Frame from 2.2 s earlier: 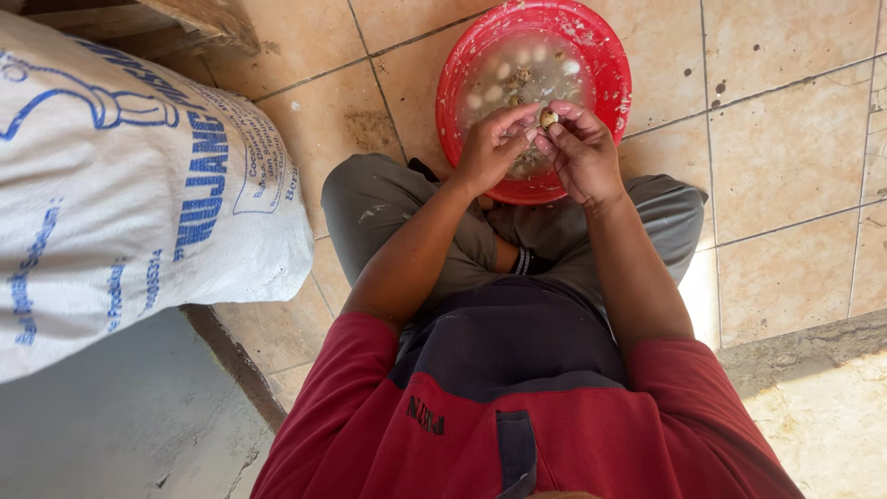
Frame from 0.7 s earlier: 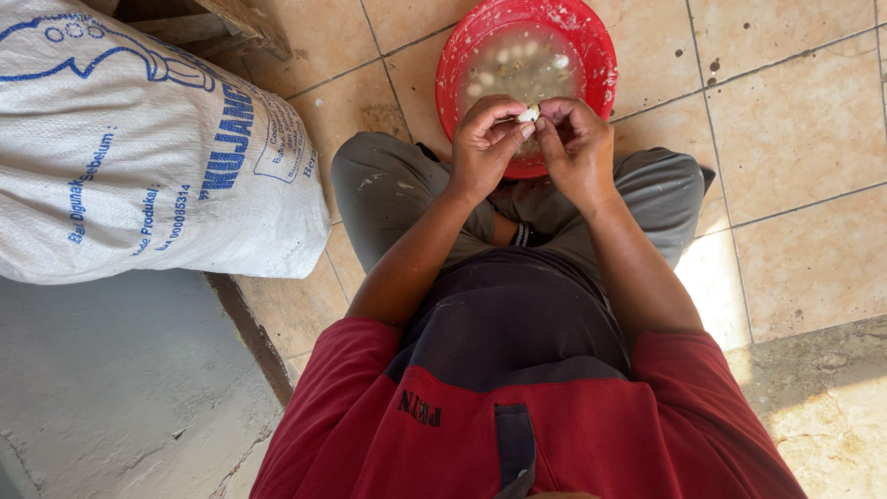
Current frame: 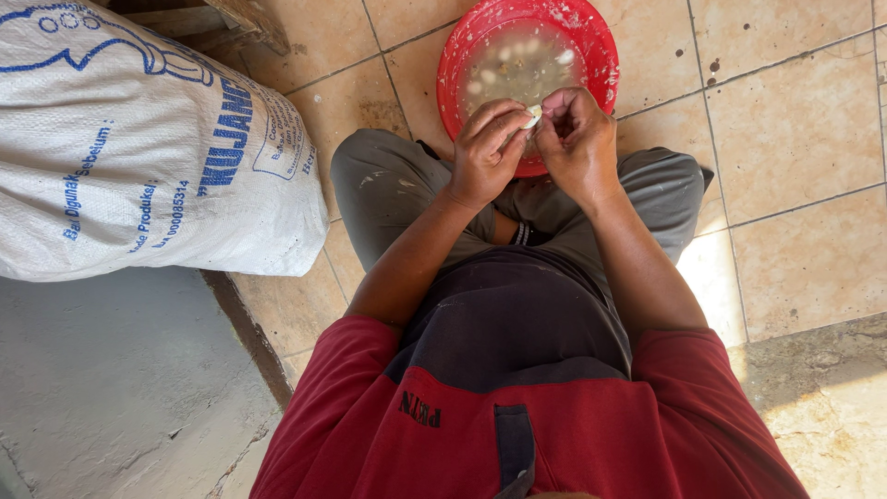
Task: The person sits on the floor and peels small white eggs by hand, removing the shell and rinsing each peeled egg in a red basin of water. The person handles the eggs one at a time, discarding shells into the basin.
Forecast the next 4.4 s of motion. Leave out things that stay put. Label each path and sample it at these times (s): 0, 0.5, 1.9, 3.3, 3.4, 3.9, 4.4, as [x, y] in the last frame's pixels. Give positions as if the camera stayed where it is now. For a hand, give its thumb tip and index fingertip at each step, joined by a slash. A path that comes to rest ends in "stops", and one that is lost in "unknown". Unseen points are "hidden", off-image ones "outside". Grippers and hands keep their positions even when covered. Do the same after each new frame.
left hand: [528, 127]/[530, 113] [510, 119]/[518, 100] [526, 123]/[528, 94] [529, 132]/[537, 105] [523, 131]/[533, 104] [531, 138]/[533, 117] [529, 135]/[539, 107]
right hand: [544, 116]/[550, 107] [576, 90]/[571, 88] [539, 125]/[540, 117] [554, 128]/[556, 119] [570, 112]/[569, 106] [543, 128]/[548, 124] [557, 117]/[561, 113]

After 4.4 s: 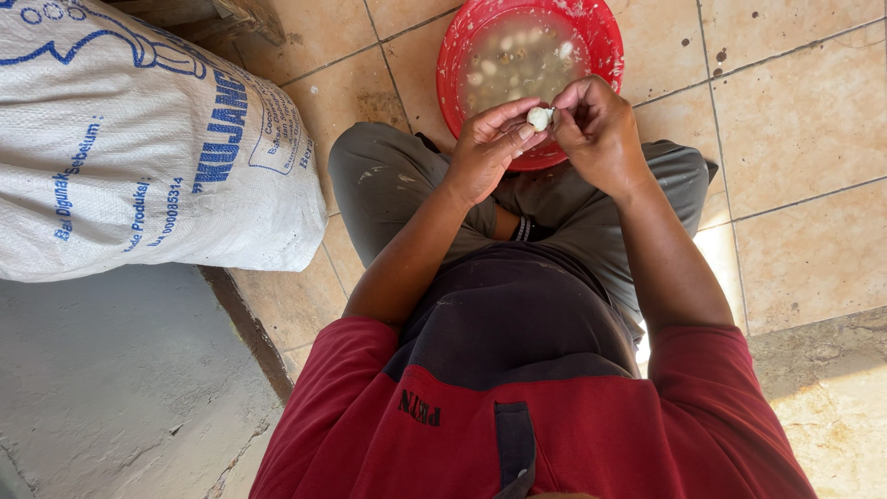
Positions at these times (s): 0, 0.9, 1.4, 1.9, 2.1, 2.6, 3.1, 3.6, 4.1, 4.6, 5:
small quail egg: [538, 118] [524, 111] [530, 113] [533, 114] [533, 114] [536, 117] [523, 119] [478, 95] [467, 46] [481, 44] hidden
left hand: [528, 128]/[539, 100] [516, 115]/[527, 98] [528, 129]/[525, 102] [523, 119]/[531, 98] [524, 121]/[531, 98] [528, 125]/[536, 104] [524, 118]/[535, 94] [476, 82]/[482, 81] [466, 40]/[469, 38] [487, 57]/[486, 51] [523, 109]/[527, 83]
right hand: [557, 110]/[561, 106] [576, 95]/[570, 93] [542, 115]/[547, 109] [553, 114]/[558, 110] [558, 112]/[556, 108] [552, 110]/[551, 108] [553, 108]/[558, 102] [550, 128]/[539, 125] [526, 67]/[522, 56] [518, 94]/[522, 82] [537, 99]/[534, 91]

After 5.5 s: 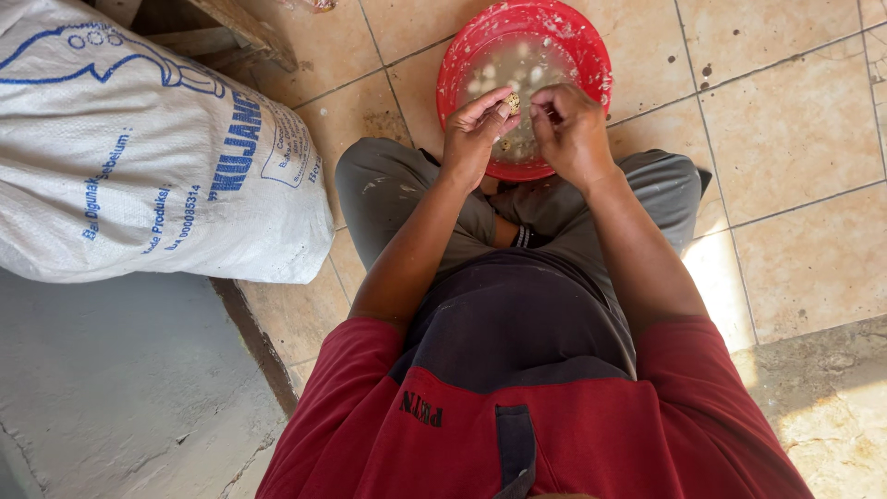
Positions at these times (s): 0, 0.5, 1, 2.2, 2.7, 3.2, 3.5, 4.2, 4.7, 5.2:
small quail egg: [510, 104] [519, 113] [519, 110] [512, 114] [523, 118] [518, 120] [522, 127] [525, 127] [516, 119] [519, 117]
left hand: [506, 108]/[511, 89] [516, 117]/[521, 100] [512, 119]/[522, 93] [502, 119]/[516, 99] [513, 127]/[520, 102] [505, 124]/[518, 105] [509, 128]/[523, 114] [513, 128]/[526, 112] [500, 119]/[514, 107] [504, 120]/[513, 109]
right hand: [535, 108]/[538, 102] [530, 110]/[535, 104] [556, 101]/[556, 94] [552, 102]/[550, 95] [534, 114]/[530, 105] [558, 99]/[552, 93] [529, 123]/[527, 117] [540, 113]/[538, 104] [569, 88]/[558, 85] [531, 118]/[531, 110]

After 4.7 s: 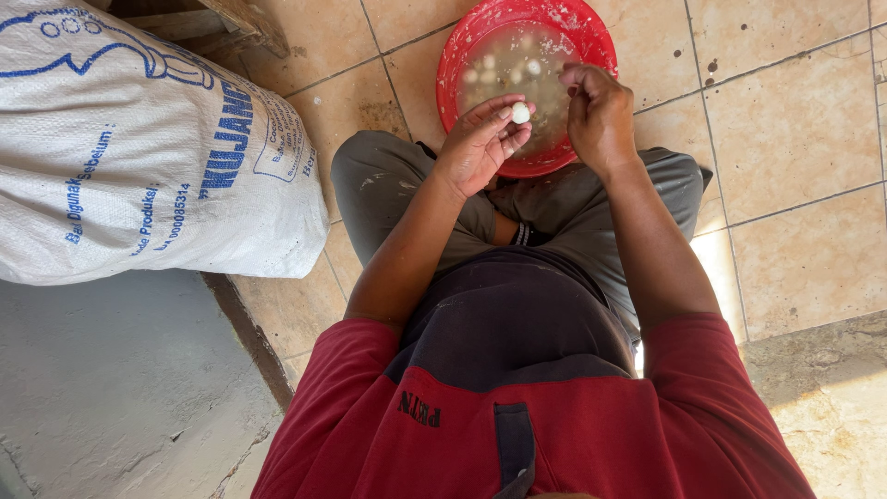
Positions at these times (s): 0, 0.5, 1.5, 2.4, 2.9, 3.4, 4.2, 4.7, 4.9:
small quail egg: [520, 112] [524, 110] [524, 121] [525, 112] [523, 111] [518, 114] [514, 103] [515, 135] [521, 120]
left hand: [504, 112]/[518, 100] [508, 113]/[517, 101] [514, 113]/[525, 105] [510, 110]/[519, 97] [527, 121]/[528, 98] [527, 124]/[523, 95] [507, 111]/[519, 84] [520, 147]/[515, 131] [501, 100]/[489, 79]
right hand: [576, 81]/[565, 77] [537, 111]/[537, 104] [545, 123]/[547, 115] [542, 109]/[539, 104] [540, 112]/[540, 107] [532, 115]/[531, 109] [556, 105]/[555, 98] [536, 115]/[522, 120] [522, 94]/[510, 99]

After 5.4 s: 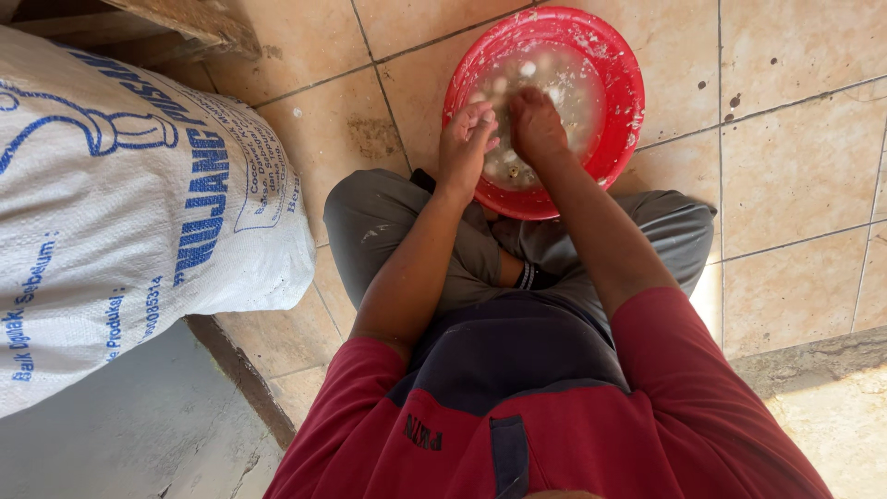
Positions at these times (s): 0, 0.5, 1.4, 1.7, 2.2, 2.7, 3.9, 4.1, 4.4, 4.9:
small quail egg: hidden hidden hidden hidden hidden hidden hidden [534, 192] [566, 212] [562, 225]
left hand: [487, 115]/[489, 105] [504, 154]/[524, 120] [525, 191]/[527, 171] [517, 183]/[520, 163] [513, 125]/[517, 112] [518, 112]/[545, 101] [502, 180]/[504, 169] [523, 203]/[524, 181] [559, 224]/[568, 197] [556, 232]/[561, 206]
right hand: [516, 119]/[511, 108] [546, 175]/[554, 158] [506, 223]/[505, 205] [532, 188]/[534, 174] [508, 201]/[501, 193] [500, 199]/[495, 190] [494, 216]/[486, 204] [546, 194]/[536, 181] [575, 218]/[573, 207] [576, 232]/[580, 230]

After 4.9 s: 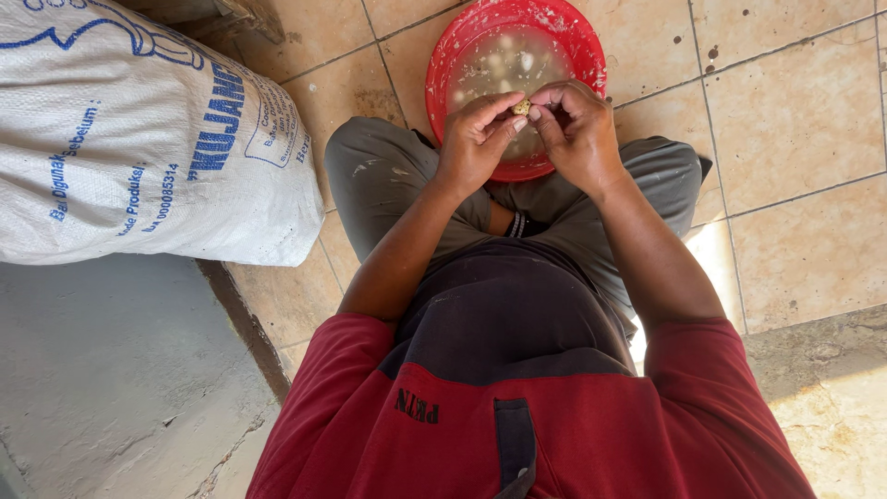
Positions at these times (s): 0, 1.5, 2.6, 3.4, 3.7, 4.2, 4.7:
left hand: [520, 123]/[521, 94] [528, 127]/[528, 102] [519, 126]/[527, 107] [522, 134]/[531, 129] [512, 121]/[513, 99] [525, 133]/[523, 115] [511, 116]/[519, 91]
right hand: [531, 108]/[534, 104] [541, 116]/[544, 105] [545, 111]/[546, 106] [542, 112]/[543, 108] [553, 107]/[551, 103] [545, 108]/[542, 103] [555, 110]/[552, 106]

